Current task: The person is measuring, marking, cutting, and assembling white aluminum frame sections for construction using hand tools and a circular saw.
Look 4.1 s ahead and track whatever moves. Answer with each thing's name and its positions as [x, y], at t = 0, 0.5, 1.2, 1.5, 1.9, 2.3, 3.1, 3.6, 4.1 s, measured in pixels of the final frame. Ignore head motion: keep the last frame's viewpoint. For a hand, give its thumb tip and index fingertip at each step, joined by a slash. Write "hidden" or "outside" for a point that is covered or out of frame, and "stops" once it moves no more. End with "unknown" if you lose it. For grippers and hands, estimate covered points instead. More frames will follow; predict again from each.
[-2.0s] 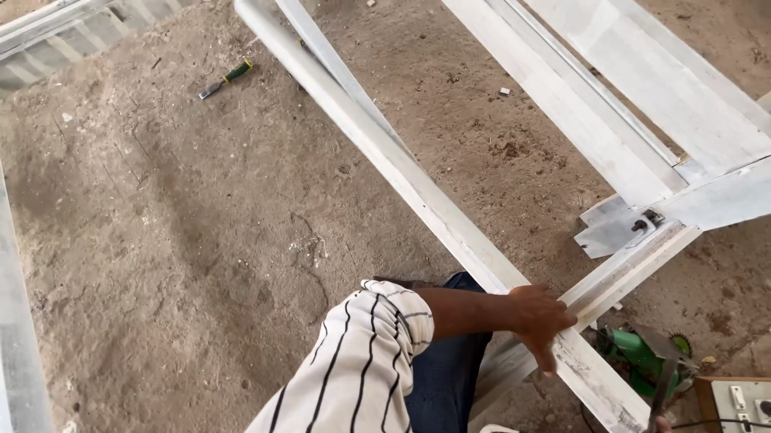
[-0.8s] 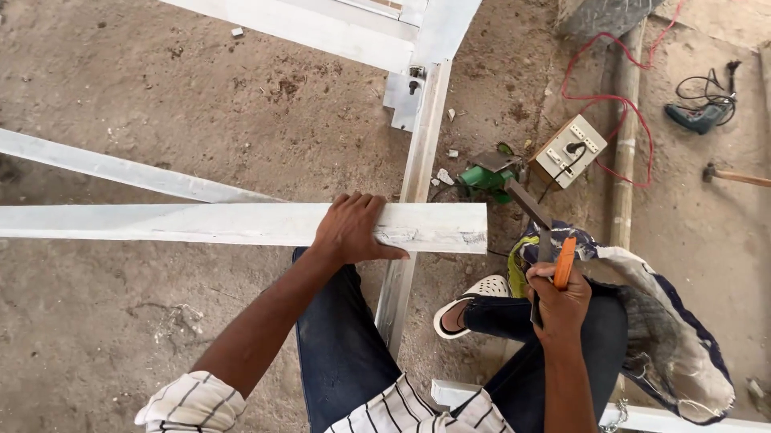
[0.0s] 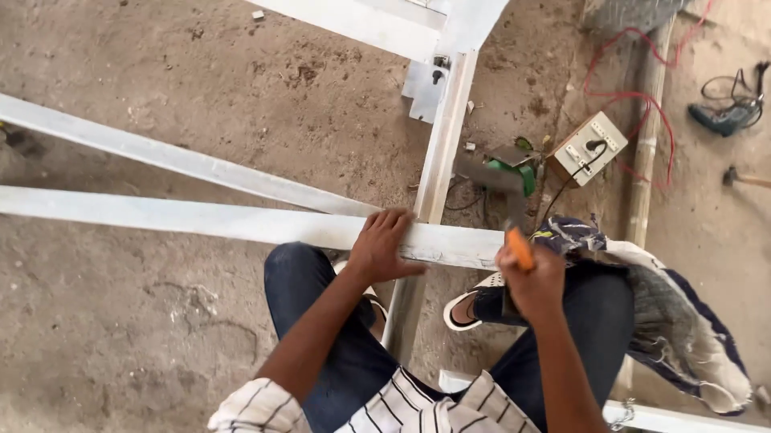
long white frame section: [253, 224] [295, 289] [320, 289] [324, 288] [322, 280] [324, 275] [329, 279] [329, 276] [304, 281]
dark metal try square: [512, 204] [492, 307] [490, 314] [489, 316] [491, 313] [492, 312] [497, 313] [495, 305] [500, 308]
orange utility knife: [520, 249] [475, 367] [585, 373] [557, 360] [519, 346] [515, 334] [513, 342] [510, 335] [569, 349]
left hand: [424, 271]/[409, 215] [477, 296]/[468, 263] [483, 301]/[482, 275] [483, 300]/[481, 275] [485, 298]/[483, 273] [486, 296]/[485, 272] [488, 298]/[486, 273] [486, 290]/[483, 266] [485, 297]/[485, 273]
right hand: [502, 264]/[504, 260] [475, 364]/[475, 358] [578, 377]/[582, 352] [552, 372]/[568, 347] [516, 360]/[526, 332] [511, 347]/[521, 321] [508, 356]/[518, 330] [506, 359]/[514, 328] [537, 361]/[553, 341]

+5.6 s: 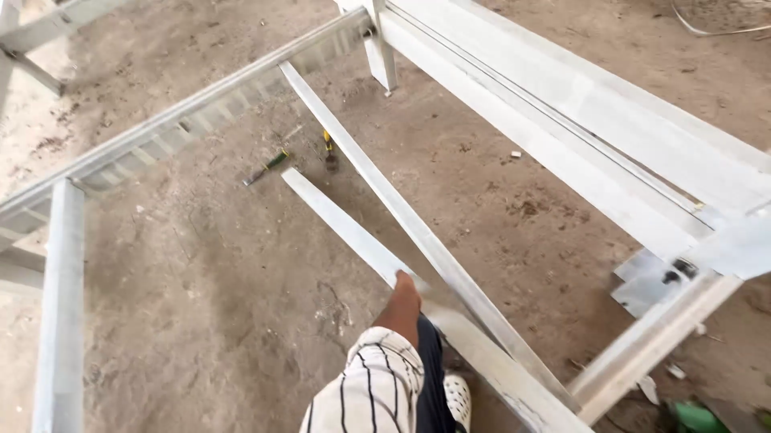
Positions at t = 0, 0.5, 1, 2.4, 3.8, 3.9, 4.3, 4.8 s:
long white frame section: [428, 301] [409, 221] [415, 220] [520, 308] [475, 349] stops
green circular saw: [705, 417] [705, 417] [705, 417] [705, 417] outside outside outside outside
left hand: [382, 251]/[393, 259] [389, 220]/[402, 238] [435, 213]/[384, 220] [583, 401]/[568, 341] [650, 415]/[640, 401] outside/[625, 412] [623, 430]/[620, 423] [638, 412]/[640, 419]

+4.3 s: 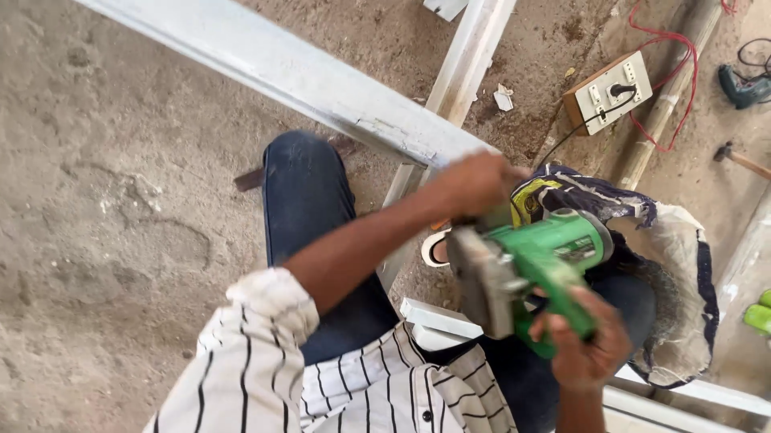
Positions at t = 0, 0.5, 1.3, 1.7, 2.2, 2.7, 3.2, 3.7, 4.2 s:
green circular saw: [530, 271] [515, 265] [499, 263] [504, 264] [502, 254] [495, 244] [493, 248] [497, 254] [497, 257]
left hand: [517, 193]/[515, 190] [525, 162]/[531, 176] [523, 176]/[499, 208] [515, 171]/[496, 204] [510, 186]/[504, 189] [508, 177]/[505, 174] [512, 159]/[530, 156] [532, 190]/[534, 190] [542, 199]/[515, 204]
right hand: [551, 315]/[567, 288] [565, 284]/[584, 263] [540, 288]/[558, 271] [546, 297]/[566, 280] [545, 292]/[567, 278] [516, 280]/[557, 267] [522, 281]/[551, 265] [527, 285]/[555, 271] [530, 290]/[557, 273]

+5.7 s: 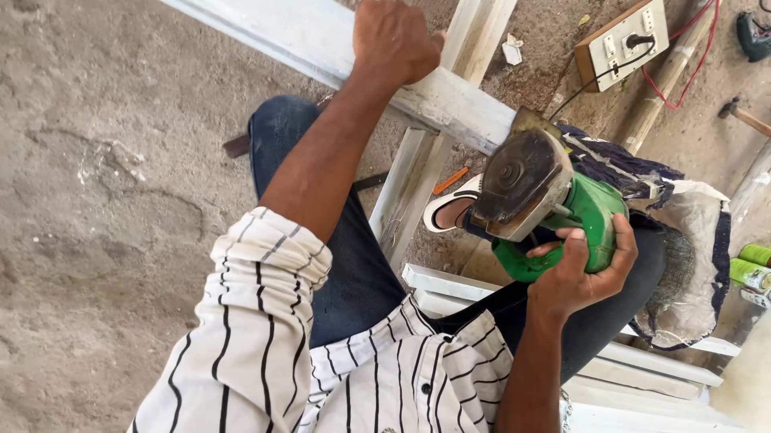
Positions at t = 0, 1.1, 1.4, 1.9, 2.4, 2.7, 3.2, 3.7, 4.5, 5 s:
long white frame section: [343, 51] [344, 58] [340, 63] [337, 67] [343, 66] [339, 69] [341, 86] [343, 71] outside [282, 20]
green circular saw: [548, 202] [541, 197] [538, 196] [535, 189] [534, 178] [533, 171] [535, 161] [603, 118] [649, 147] hidden
left hand: [444, 36]/[403, 58] [440, 44]/[409, 37] [436, 44]/[407, 26] [431, 43]/[406, 24] [431, 40]/[406, 22] [427, 40]/[402, 20] [424, 47]/[396, 31] [441, 68]/[398, 58] [372, 73]/[408, 12] [389, 131]/[425, 84]
right hand: [577, 234]/[613, 214] [571, 226]/[608, 209] [567, 225]/[603, 207] [564, 220]/[596, 201] [572, 207]/[604, 189] [574, 198]/[605, 180] [578, 187]/[611, 166] [654, 135]/[697, 121] [696, 166]/[730, 154] unknown

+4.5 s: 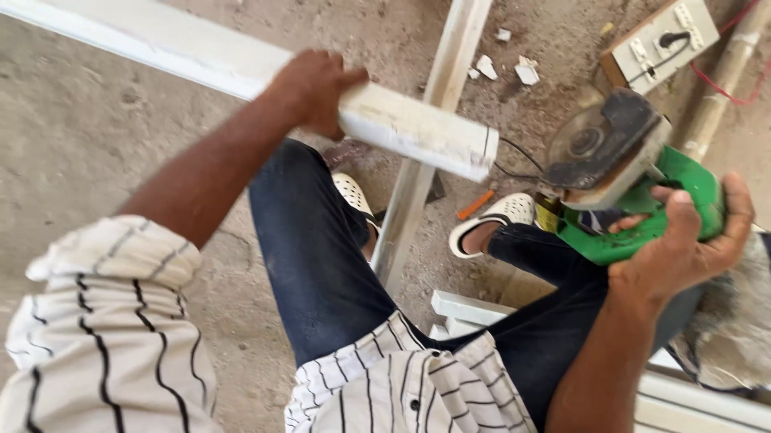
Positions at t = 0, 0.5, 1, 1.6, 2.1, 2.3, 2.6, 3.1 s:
long white frame section: [247, 70] [276, 133] [251, 141] [156, 81] [290, 133] [229, 102] [175, 56] [221, 1]
green circular saw: [626, 178] hidden hidden [606, 165] [610, 209] [612, 229] [562, 172] [535, 190]
left hand: [335, 142]/[362, 81] [365, 188]/[391, 140] [341, 203]/[377, 150] [327, 152]/[305, 101] [405, 182]/[383, 152] [367, 158]/[355, 121] [320, 113]/[291, 86] [360, 73]/[331, 39]

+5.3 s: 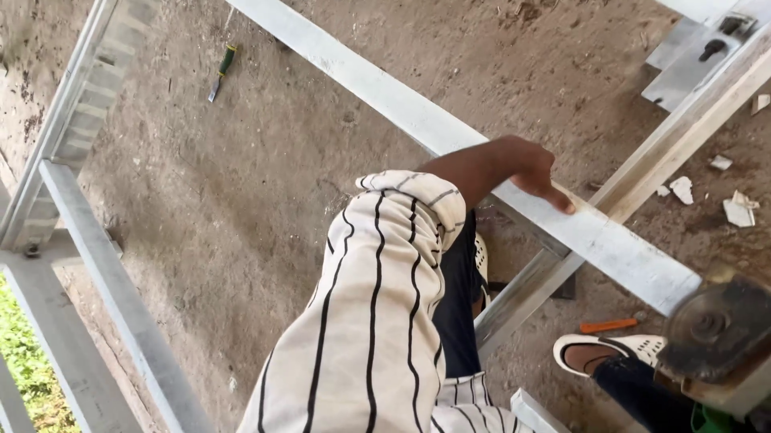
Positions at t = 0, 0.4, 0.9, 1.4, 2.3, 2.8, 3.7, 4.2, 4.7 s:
long white frame section: [458, 142] [404, 114] [517, 94] [526, 107] [529, 127] [529, 130] [536, 145] [544, 151] [540, 141]
green circular saw: hidden [718, 325] [711, 315] [705, 304] [697, 296] [700, 278] [690, 265] [708, 262] outside
left hand: [568, 219]/[535, 175] [522, 216]/[530, 150] [554, 171]/[602, 116] [551, 167]/[605, 119] [544, 173]/[600, 127] [541, 172]/[597, 127] [531, 175]/[585, 135] [539, 176]/[591, 137] [539, 186]/[592, 136]

